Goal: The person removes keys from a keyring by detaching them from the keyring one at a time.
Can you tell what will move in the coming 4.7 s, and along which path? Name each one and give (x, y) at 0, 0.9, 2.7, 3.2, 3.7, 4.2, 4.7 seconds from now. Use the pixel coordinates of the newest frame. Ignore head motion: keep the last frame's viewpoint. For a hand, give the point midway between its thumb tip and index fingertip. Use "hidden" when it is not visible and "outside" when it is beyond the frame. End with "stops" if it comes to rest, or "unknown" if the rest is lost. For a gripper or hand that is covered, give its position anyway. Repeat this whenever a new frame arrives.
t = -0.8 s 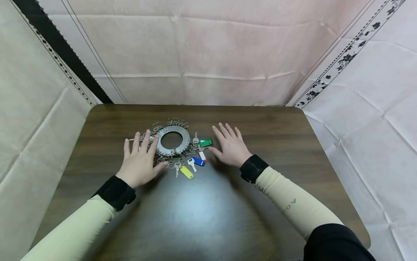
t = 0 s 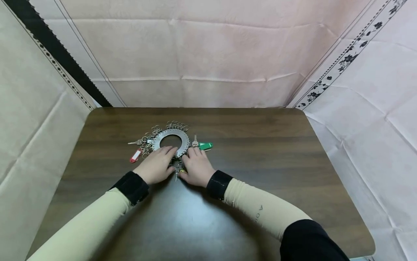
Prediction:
right hand: (181, 168) (190, 167) (185, 157) (185, 160) (182, 162) (185, 155) (185, 154)

